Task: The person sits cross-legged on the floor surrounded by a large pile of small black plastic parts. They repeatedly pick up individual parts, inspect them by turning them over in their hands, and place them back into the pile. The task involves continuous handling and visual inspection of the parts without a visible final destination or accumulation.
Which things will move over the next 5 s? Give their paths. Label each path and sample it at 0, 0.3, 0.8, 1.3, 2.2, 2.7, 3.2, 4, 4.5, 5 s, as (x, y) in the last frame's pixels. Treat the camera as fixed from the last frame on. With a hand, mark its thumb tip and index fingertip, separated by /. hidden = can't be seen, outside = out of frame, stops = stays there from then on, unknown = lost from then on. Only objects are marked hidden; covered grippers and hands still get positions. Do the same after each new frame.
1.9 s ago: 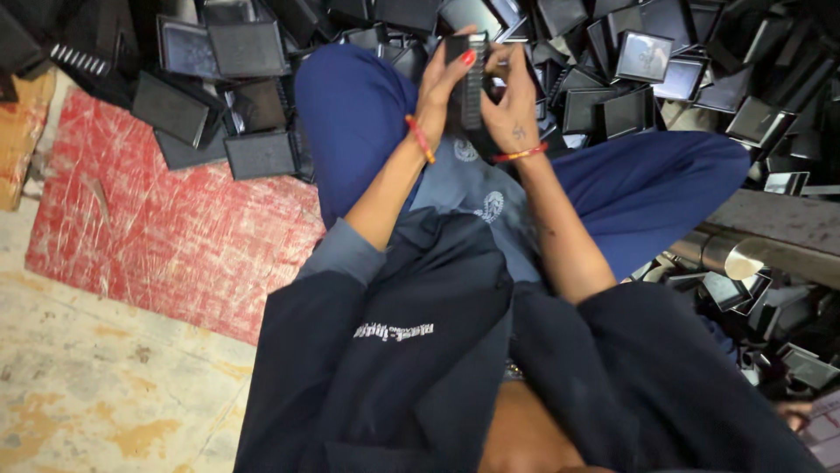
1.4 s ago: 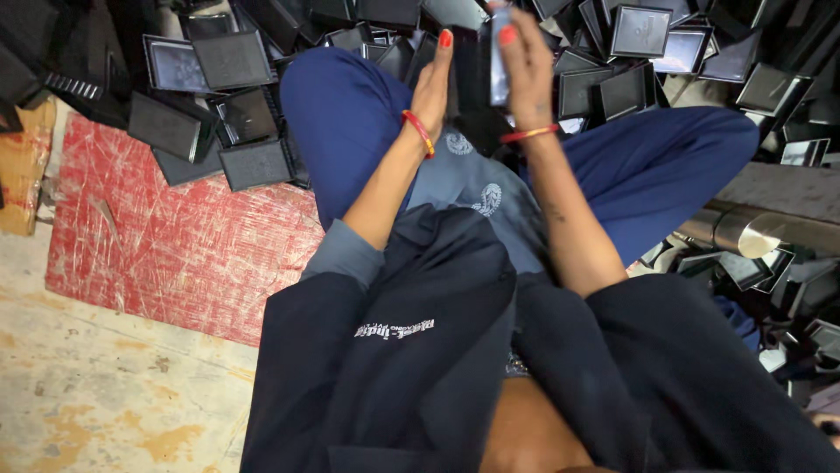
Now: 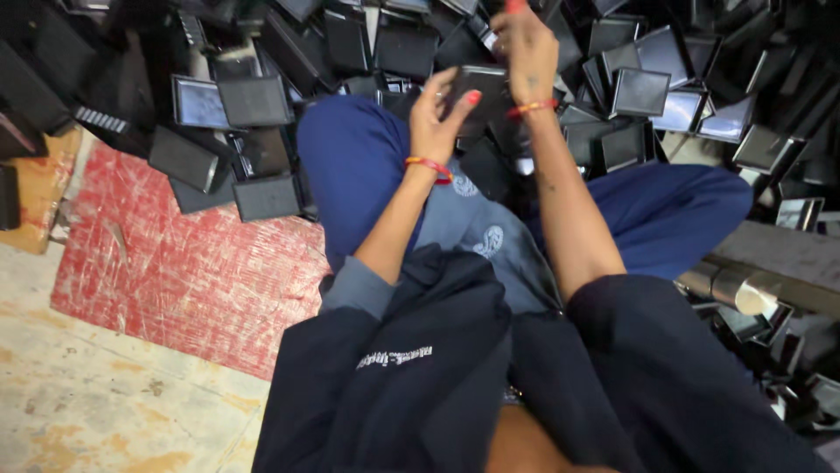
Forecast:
black ribbed plastic case: (475, 99) (437, 117) (433, 137) (451, 140) (453, 173) (469, 175) (471, 166) (507, 118) hidden hidden
black ribbed plastic case: hidden hidden hidden outside (553, 115) (507, 125) (505, 129) (512, 98) hidden hidden
left hand: (473, 96)/(460, 72) (402, 79)/(428, 79) (418, 88)/(442, 83) (434, 82)/(446, 67) (481, 112)/(482, 98) (496, 121)/(501, 104) (480, 103)/(492, 90) (514, 119)/(493, 80) unknown
right hand: (506, 14)/(495, 25) (448, 105)/(455, 75) unknown

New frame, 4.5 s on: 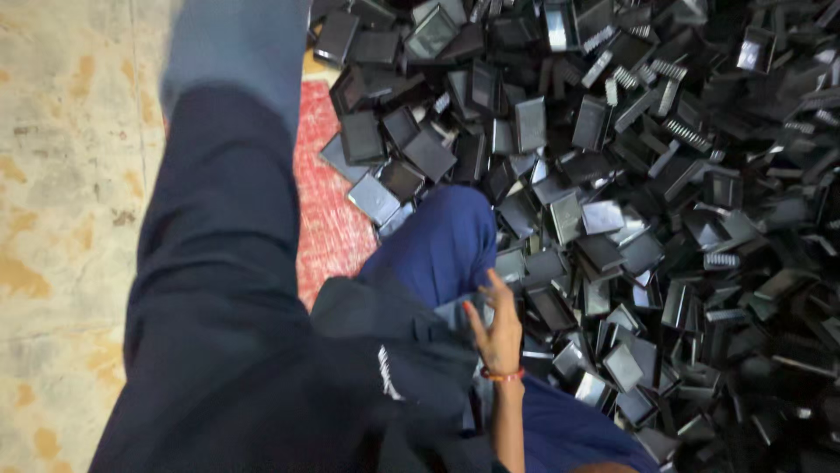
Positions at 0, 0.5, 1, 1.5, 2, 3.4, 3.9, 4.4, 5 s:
black plastic tray: hidden hidden hidden (534, 341) (555, 362) (554, 332) (561, 344) (564, 335) hidden
black ribbed plastic case: hidden hidden hidden hidden (582, 191) (564, 317) stops
right hand: (467, 301)/(492, 270) (482, 335)/(492, 318) (488, 328)/(501, 316) (554, 347)/(543, 324) (582, 367)/(563, 325) (578, 320)/(583, 310) (591, 334)/(588, 318) (597, 326)/(594, 308) (580, 313)/(583, 301)

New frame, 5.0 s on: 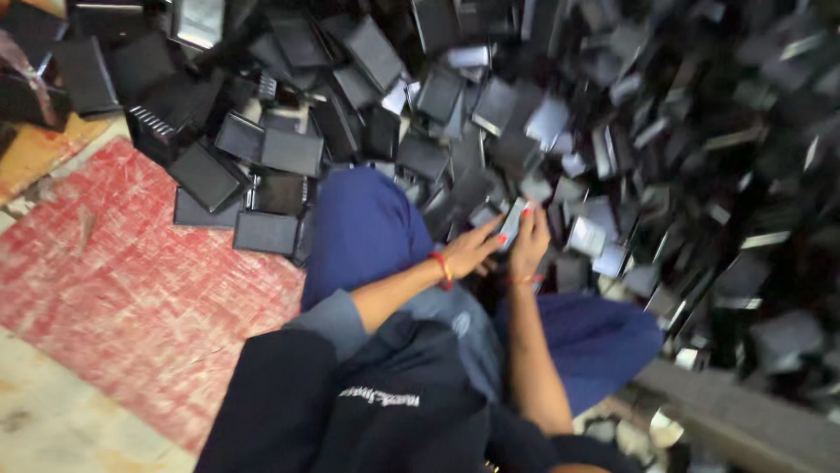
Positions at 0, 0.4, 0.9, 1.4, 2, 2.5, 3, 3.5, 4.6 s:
black ribbed plastic case: (512, 223) (504, 229) (502, 230) (510, 234) (444, 241) (437, 241) (457, 253) (448, 254) (454, 262)
black ribbed plastic case: hidden hidden hidden hidden hidden hidden (485, 197) (486, 210) (486, 217)
left hand: (502, 240)/(503, 212) (496, 223)/(500, 211) (511, 238)/(514, 224) (499, 223)/(497, 213) (442, 183)/(458, 191) (430, 187)/(443, 187) (478, 193)/(490, 204) (477, 203)/(488, 213) (475, 204)/(473, 196)
right hand: (527, 209)/(525, 194) (514, 202)/(513, 182) (518, 198)/(513, 197) (536, 213)/(532, 232) (469, 96)/(515, 58) (406, 94)/(450, 45) (496, 194)/(507, 166) (498, 185)/(503, 166) (490, 201)/(503, 178)

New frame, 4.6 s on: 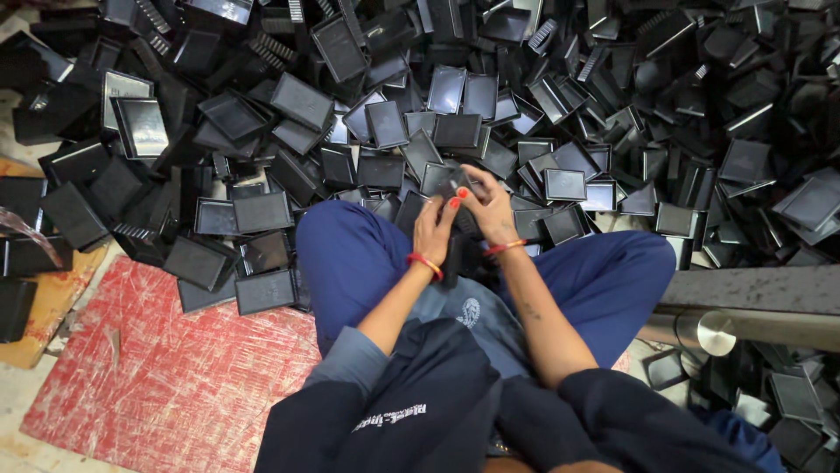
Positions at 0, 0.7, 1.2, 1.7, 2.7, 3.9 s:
black ribbed plastic case: (450, 256) (433, 224) (413, 199) (424, 202) (429, 198) hidden
left hand: (447, 196)/(446, 189) (396, 184)/(419, 190) (385, 186)/(412, 177) (396, 179)/(418, 182) (399, 173)/(418, 174) (292, 153)/(238, 145)
right hand: (456, 187)/(462, 162) (432, 249)/(450, 213) (525, 234)/(529, 178) (742, 449)/(748, 420) (720, 421)/(723, 386) (488, 256)/(479, 234)

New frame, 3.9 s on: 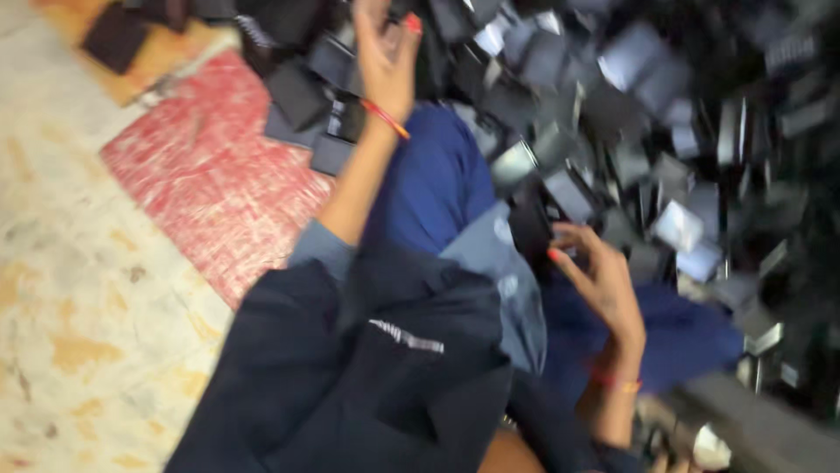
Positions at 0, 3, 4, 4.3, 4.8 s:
black ribbed plastic case: hidden hidden (525, 195) (531, 200) (543, 216)
left hand: (438, 37)/outside (548, 168)/(553, 130) (519, 180)/(528, 153) (535, 225)/(539, 170) (539, 216)/(540, 189)
right hand: (559, 253)/(564, 227) (617, 139)/(663, 117) (537, 180)/(548, 160) (540, 176)/(554, 175) (590, 168)/(577, 174)

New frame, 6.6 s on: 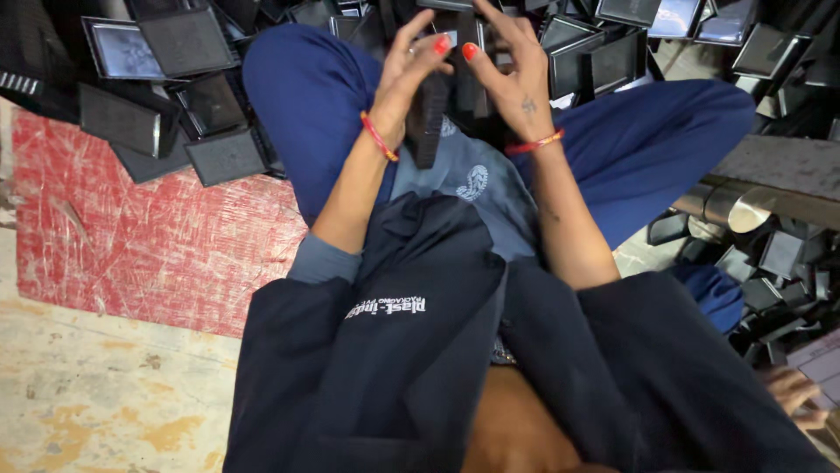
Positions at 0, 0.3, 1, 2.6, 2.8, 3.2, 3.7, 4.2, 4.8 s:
black ribbed plastic case: (427, 121) (426, 132) (430, 130) (440, 78) (459, 51) hidden hidden hidden hidden
black plastic part: hidden hidden hidden hidden hidden hidden hidden outside (419, 23)
left hand: (442, 51)/(439, 12) (456, 71)/(461, 44) (453, 63)/(457, 43) (436, 37)/(434, 34) (457, 69)/(430, 15) unknown
right hand: (466, 56)/(480, 3) (472, 61)/(466, 18) (494, 27)/(480, 3) (430, 120)/(453, 79) (451, 88)/(474, 22) (453, 72)/(453, 22) (441, 108)/(436, 87) (446, 11)/outside (439, 7)/(443, 14)

